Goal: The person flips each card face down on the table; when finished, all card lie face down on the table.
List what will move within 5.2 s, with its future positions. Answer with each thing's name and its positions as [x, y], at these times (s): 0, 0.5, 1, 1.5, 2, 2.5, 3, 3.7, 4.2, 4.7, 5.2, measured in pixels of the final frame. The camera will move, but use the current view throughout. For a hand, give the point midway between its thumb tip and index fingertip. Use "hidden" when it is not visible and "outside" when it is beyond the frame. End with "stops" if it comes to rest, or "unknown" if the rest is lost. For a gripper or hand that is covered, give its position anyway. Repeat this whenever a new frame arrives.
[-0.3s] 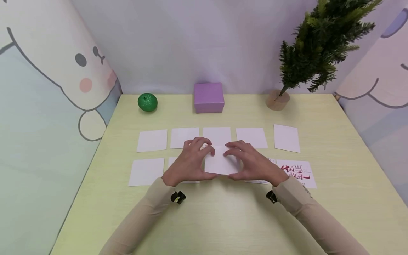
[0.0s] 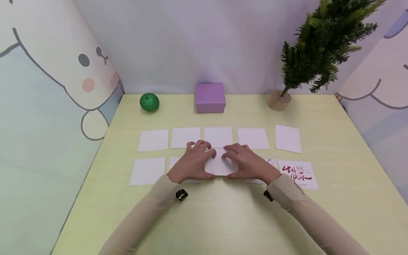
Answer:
white card with black calligraphy: [261, 171] [261, 171] [261, 171] [266, 173] [266, 173] [271, 172] [271, 168] [263, 166] [259, 167] stops
left hand: [214, 169] [214, 175] [245, 176] [258, 180] [264, 177] [272, 175] [276, 168] [255, 171] [252, 173] [289, 178] [301, 181]
right hand: [226, 170] [224, 174] [255, 170] [269, 174] [269, 171] [274, 167] [273, 175] [271, 174] [269, 175] [304, 176] [307, 177]

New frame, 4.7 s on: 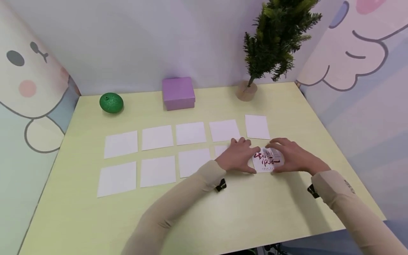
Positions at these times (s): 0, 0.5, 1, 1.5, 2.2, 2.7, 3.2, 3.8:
white card with red calligraphy: [268, 160] [271, 162] [272, 165] [276, 162] [276, 145] [281, 147] [280, 152] [275, 156]
left hand: [259, 165] [270, 167] [265, 168] [268, 167] [269, 154] [278, 158] [277, 153] [269, 161]
right hand: [271, 162] [274, 162] [276, 168] [281, 163] [290, 151] [279, 154] [281, 160] [276, 163]

